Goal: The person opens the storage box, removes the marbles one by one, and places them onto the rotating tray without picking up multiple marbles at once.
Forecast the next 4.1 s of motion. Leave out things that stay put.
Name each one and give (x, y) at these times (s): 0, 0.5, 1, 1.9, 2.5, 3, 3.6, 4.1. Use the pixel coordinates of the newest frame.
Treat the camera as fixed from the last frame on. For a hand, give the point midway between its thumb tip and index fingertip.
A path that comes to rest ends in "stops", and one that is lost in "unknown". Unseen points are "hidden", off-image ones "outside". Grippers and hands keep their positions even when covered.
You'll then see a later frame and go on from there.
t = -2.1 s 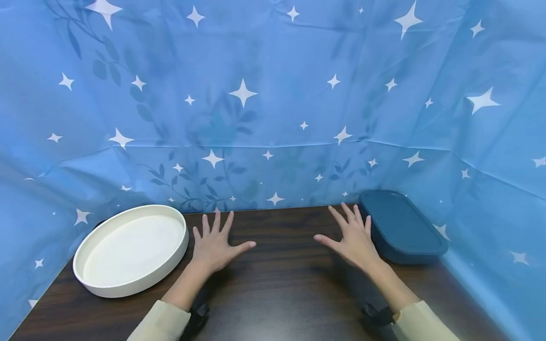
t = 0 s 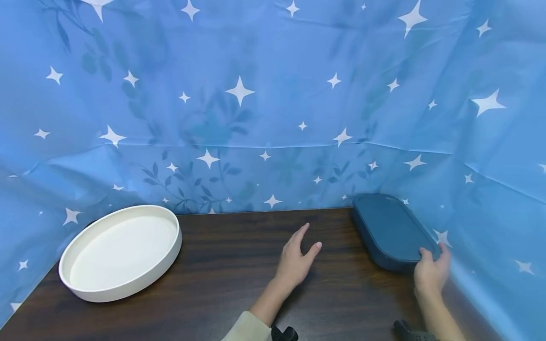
dark blue storage box: (389, 260) (368, 262) (348, 263) (320, 272) (287, 276) (273, 277) (269, 279) (265, 277)
dark blue box lid: (393, 227) (370, 228) (348, 228) (320, 233) (289, 235) (274, 236) stops
left hand: (318, 232) (323, 237) (320, 236) (296, 241) (264, 246) (249, 247) stops
right hand: (441, 246) (414, 245) (385, 245) (354, 246) (319, 248) (303, 249) (296, 252) (280, 258)

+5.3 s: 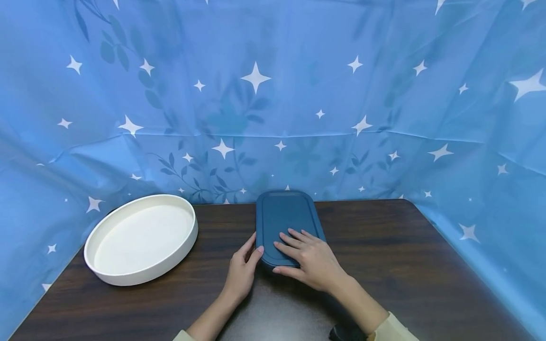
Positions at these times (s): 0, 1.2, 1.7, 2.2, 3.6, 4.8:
dark blue storage box: (270, 266) (271, 265) (282, 238) (289, 235) stops
dark blue box lid: (289, 226) (289, 222) (300, 206) (334, 215) (332, 227) (346, 229)
right hand: (278, 258) (282, 250) (307, 232) (357, 239) (358, 242) (388, 239)

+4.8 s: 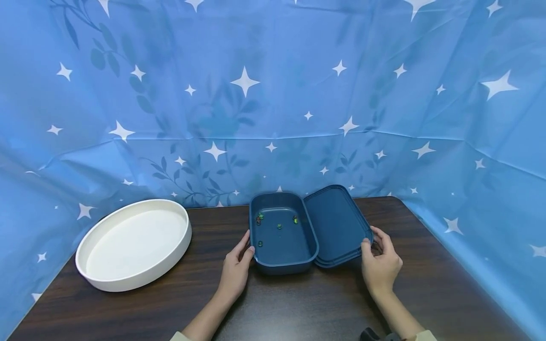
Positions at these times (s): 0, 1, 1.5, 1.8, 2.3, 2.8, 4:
right hand: (376, 234) (375, 243) (374, 248) (373, 248) (370, 241) (334, 231) (318, 233)

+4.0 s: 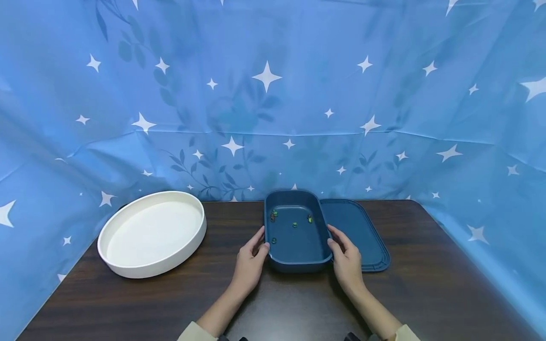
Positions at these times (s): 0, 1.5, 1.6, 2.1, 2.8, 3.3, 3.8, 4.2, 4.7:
left hand: (270, 234) (304, 218) (303, 217) (302, 224) (303, 230) (305, 226) (301, 216) (281, 213) (245, 208)

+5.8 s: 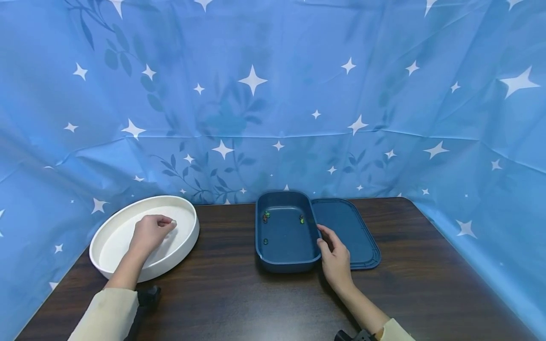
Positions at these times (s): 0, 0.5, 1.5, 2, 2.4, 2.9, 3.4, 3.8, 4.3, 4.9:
left hand: (175, 225) (176, 232) (185, 220) (233, 212) (270, 214) (292, 209) (299, 214) (304, 219) (306, 222) (309, 225)

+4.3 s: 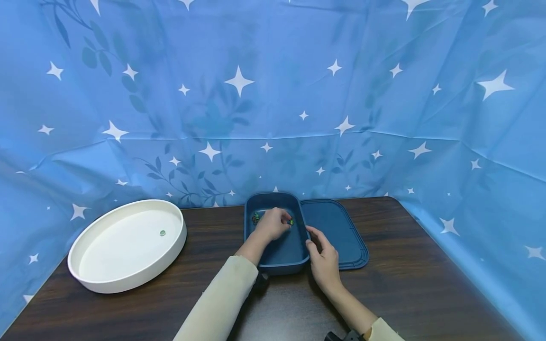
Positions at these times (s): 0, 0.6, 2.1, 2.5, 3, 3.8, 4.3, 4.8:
left hand: (295, 224) (299, 227) (298, 232) (298, 227) (279, 222) (219, 225) (188, 218) (161, 229)

